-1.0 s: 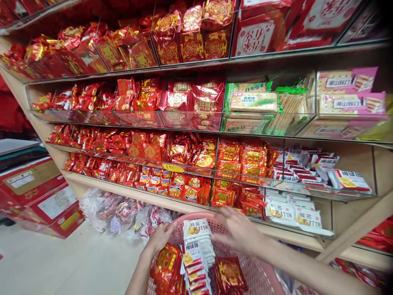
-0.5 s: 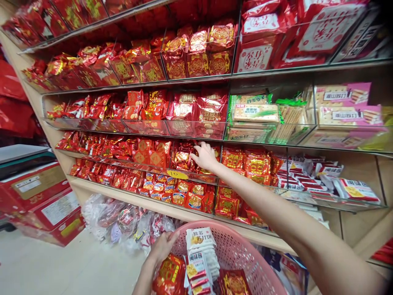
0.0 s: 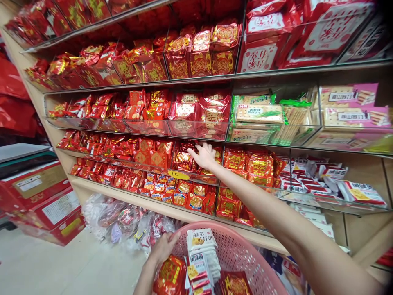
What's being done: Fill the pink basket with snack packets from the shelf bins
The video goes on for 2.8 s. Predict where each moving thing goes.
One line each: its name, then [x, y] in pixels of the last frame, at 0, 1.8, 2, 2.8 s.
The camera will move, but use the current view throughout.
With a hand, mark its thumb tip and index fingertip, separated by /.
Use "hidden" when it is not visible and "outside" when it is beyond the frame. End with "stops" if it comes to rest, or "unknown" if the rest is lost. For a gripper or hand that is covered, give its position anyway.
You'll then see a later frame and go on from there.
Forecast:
pink plastic basket: hidden hidden [220, 265] [224, 283]
small red snack packet: hidden [183, 158] [183, 158] [196, 227]
right hand: [188, 148]/[195, 147] [184, 171]/[182, 159] [184, 171]/[182, 157] [206, 257]/[198, 225]

